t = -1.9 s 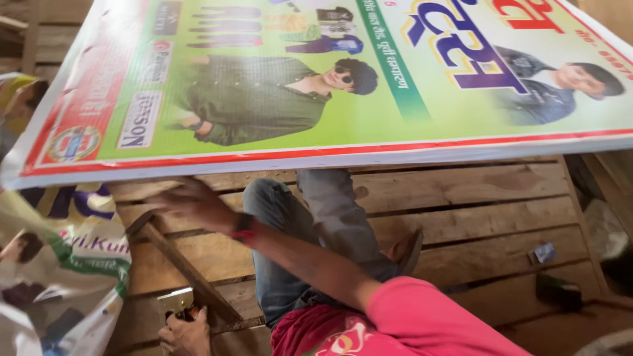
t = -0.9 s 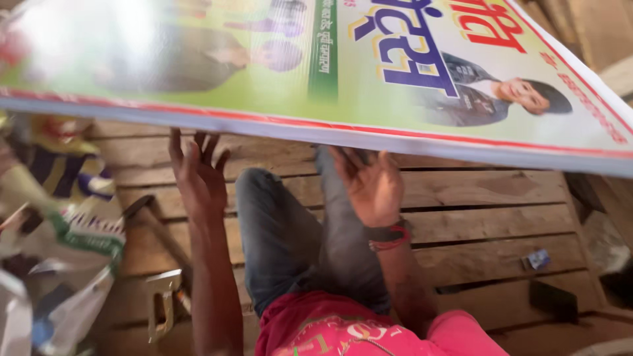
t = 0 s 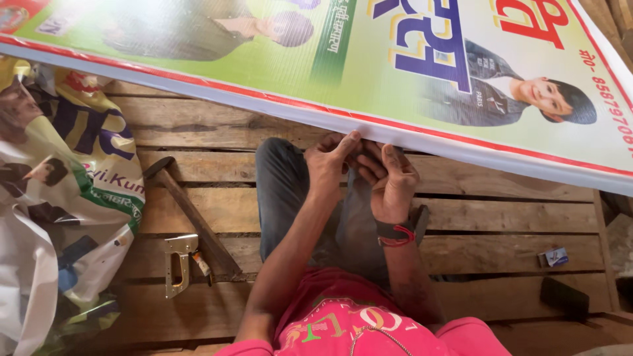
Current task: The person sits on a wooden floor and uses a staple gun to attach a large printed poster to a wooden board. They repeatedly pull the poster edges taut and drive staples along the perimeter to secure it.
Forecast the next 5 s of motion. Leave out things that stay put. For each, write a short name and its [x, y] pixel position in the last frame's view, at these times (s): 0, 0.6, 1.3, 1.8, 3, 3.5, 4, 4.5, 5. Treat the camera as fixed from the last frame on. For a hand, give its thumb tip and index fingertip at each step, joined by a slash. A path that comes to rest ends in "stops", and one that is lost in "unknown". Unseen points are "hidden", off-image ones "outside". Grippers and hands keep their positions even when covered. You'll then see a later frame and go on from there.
large printed poster board: [336, 54] [342, 53] [332, 50] [328, 62] [342, 41] [347, 26] [345, 51] [336, 54] [334, 44]
left hand: [354, 135]/[353, 141] [365, 141]/[362, 149] [353, 155]/[352, 160] [337, 152]/[336, 160] [343, 131]/[341, 130] [357, 129]/[353, 132] [248, 189]/[248, 181] [218, 257]/[178, 259] [181, 228]/[181, 236]
right hand: [389, 148]/[382, 143] [385, 137]/[382, 150] [370, 160]/[364, 166] [364, 162]/[358, 165] [372, 126]/[361, 126] [382, 129]/[367, 124] [380, 135]/[366, 125] [363, 147]/[364, 130] [359, 144]/[365, 128]

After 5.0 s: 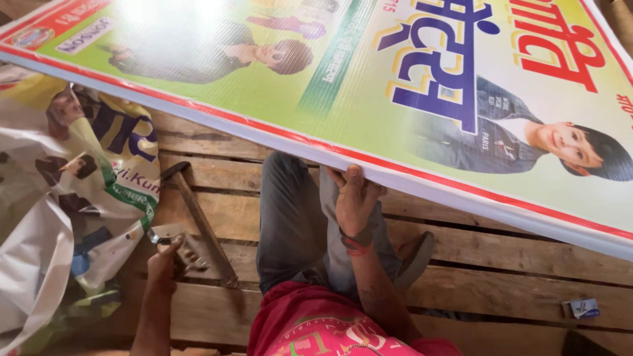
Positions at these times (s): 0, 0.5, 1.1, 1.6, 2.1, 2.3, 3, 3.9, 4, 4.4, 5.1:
large printed poster board: [341, 69] [341, 66] [342, 73] [342, 75] [343, 75] [343, 75] [347, 80] [356, 91] [356, 90] [374, 88] [364, 79]
metal staple gun: [178, 253] [291, 216] [317, 197] [326, 197] [331, 201] [332, 200] [337, 200] [286, 201] [288, 202] [281, 209] [284, 236]
left hand: [184, 231]/[185, 238] [278, 256]/[288, 217] [310, 238]/[311, 201] [337, 230]/[325, 194] [338, 232]/[328, 194] [339, 231]/[329, 194] [346, 209]/[336, 205] [295, 225]/[297, 216] [300, 227]/[300, 214] [282, 228]/[286, 224] [296, 260]/[291, 235]
right hand: [354, 167]/[363, 152] [360, 168]/[356, 154] [359, 173]/[359, 162] [358, 171]/[355, 162] [361, 169]/[352, 158] [364, 168]/[354, 157] [363, 175]/[358, 160] [453, 186]/[443, 178] [441, 190]/[428, 178] [512, 217]/[495, 201] outside/[630, 197]

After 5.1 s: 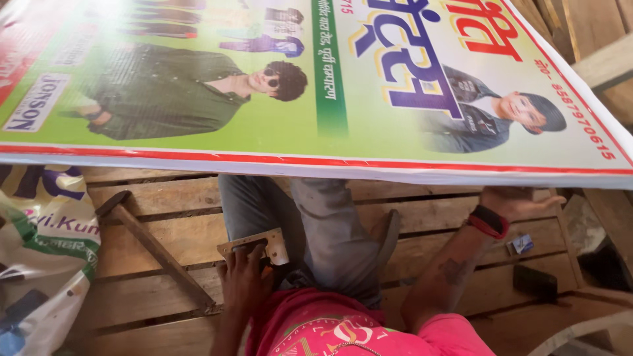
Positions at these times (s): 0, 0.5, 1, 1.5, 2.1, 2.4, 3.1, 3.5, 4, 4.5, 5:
large printed poster board: [307, 74] [299, 65] [276, 35] [307, 18] [277, 12] [258, 12] [245, 50] [242, 51] [288, 52] [240, 58] [252, 62]
metal staple gun: [255, 250] [271, 254] stops
left hand: [272, 271]/[262, 246] [221, 179]/[204, 154] [41, 70]/[68, 57] [181, 106]/[154, 87] [133, 90]/[135, 82] [222, 138]/[216, 127] [296, 140]/[296, 142] [328, 155]/[325, 126] [328, 147]/[336, 137] [345, 155]/[349, 141] [355, 158]/[359, 146]
right hand: [572, 198]/[550, 152] [603, 178]/[595, 141] [502, 178]/[500, 151] [464, 182]/[446, 153] [410, 170]/[378, 155] [401, 168]/[370, 162] [436, 177]/[424, 181] [398, 170]/[419, 158] [364, 161]/[378, 143] [369, 152]/[367, 143] [393, 161]/[402, 151]

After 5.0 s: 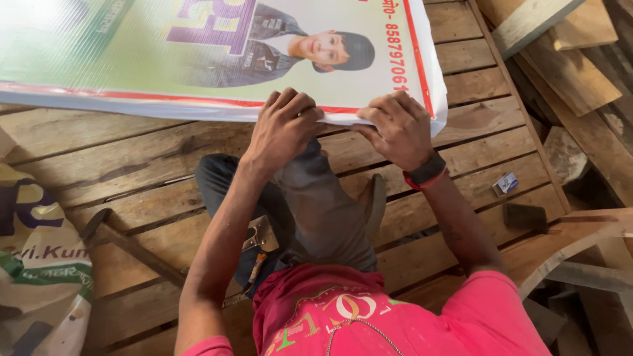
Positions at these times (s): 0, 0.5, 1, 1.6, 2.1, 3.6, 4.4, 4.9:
large printed poster board: [188, 49] [202, 49] [231, 45] [237, 47] [241, 49] [206, 57] [218, 56] [229, 62]
left hand: [319, 130]/[318, 117] [352, 127]/[346, 115] [383, 140]/[389, 114] [395, 137]/[408, 117] [406, 132]/[409, 119] [395, 125]/[393, 119] [390, 147]/[392, 137] [272, 134]/[272, 137]
right hand: [355, 126]/[361, 114] [366, 121]/[370, 115] [422, 141]/[446, 100] [427, 141]/[437, 107] [427, 129]/[433, 113] [411, 127]/[419, 113] [418, 133]/[418, 135] [414, 128]/[415, 134]

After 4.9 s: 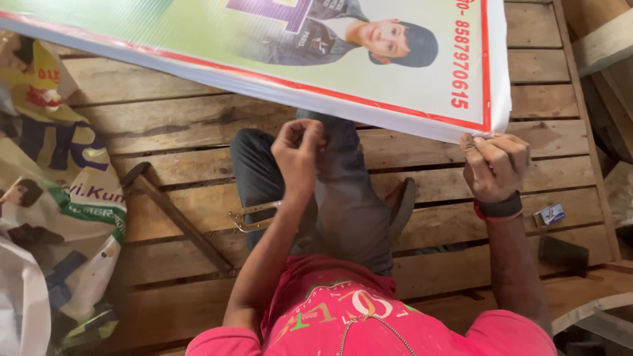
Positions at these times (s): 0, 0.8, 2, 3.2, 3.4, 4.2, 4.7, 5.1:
large printed poster board: [287, 38] [294, 44] [269, 31] [274, 33] [272, 33] [274, 19] [278, 32] [275, 34]
left hand: [316, 118]/[315, 121] [316, 106]/[306, 105] [272, 92]/[273, 102] [315, 110]/[311, 120] [312, 109]/[309, 116] [298, 94]/[294, 100] [302, 96]/[299, 105] [300, 98]/[297, 112]
right hand: [466, 137]/[467, 143] [468, 136]/[466, 147] [374, 111]/[377, 101] [341, 114]/[355, 98] [341, 113]/[353, 97] [358, 101]/[365, 88] [320, 94]/[332, 83] [314, 99]/[324, 88]

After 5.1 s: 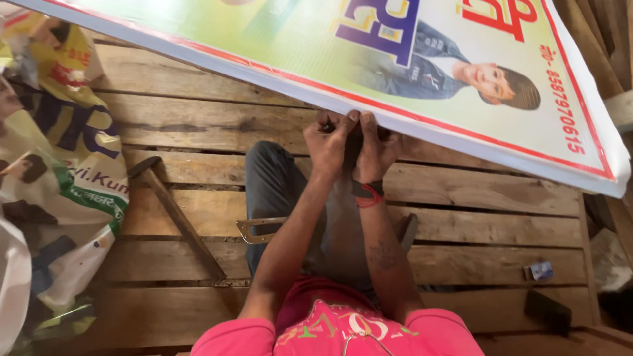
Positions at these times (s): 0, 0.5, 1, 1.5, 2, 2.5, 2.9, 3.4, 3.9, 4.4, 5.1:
large printed poster board: [341, 49] [354, 56] [349, 49] [340, 45] [334, 37] [333, 37] [333, 42] [334, 45] [331, 38] [336, 23] [314, 18]
metal staple gun: [262, 230] [269, 239] [268, 234] [260, 223] [287, 215] [321, 142] [323, 139] [322, 141] [304, 148] [267, 203] [265, 210]
left hand: [351, 115]/[345, 127] [277, 260]/[273, 232] [275, 255]/[272, 227] [254, 234]/[268, 218] [289, 233]/[296, 215] [315, 174]/[315, 146] [325, 162]/[318, 139] [330, 148]/[322, 140] [310, 163]/[299, 156] [282, 208]/[274, 198] [295, 94]/[302, 94]
right hand: [367, 117]/[377, 108] [356, 121]/[369, 115] [343, 118]/[355, 109] [335, 122]/[348, 111] [342, 118]/[353, 109] [338, 116]/[348, 107] [339, 114]/[343, 112] [340, 117]/[343, 114] [331, 116]/[341, 106] [340, 117]/[347, 108] [325, 115]/[328, 101]

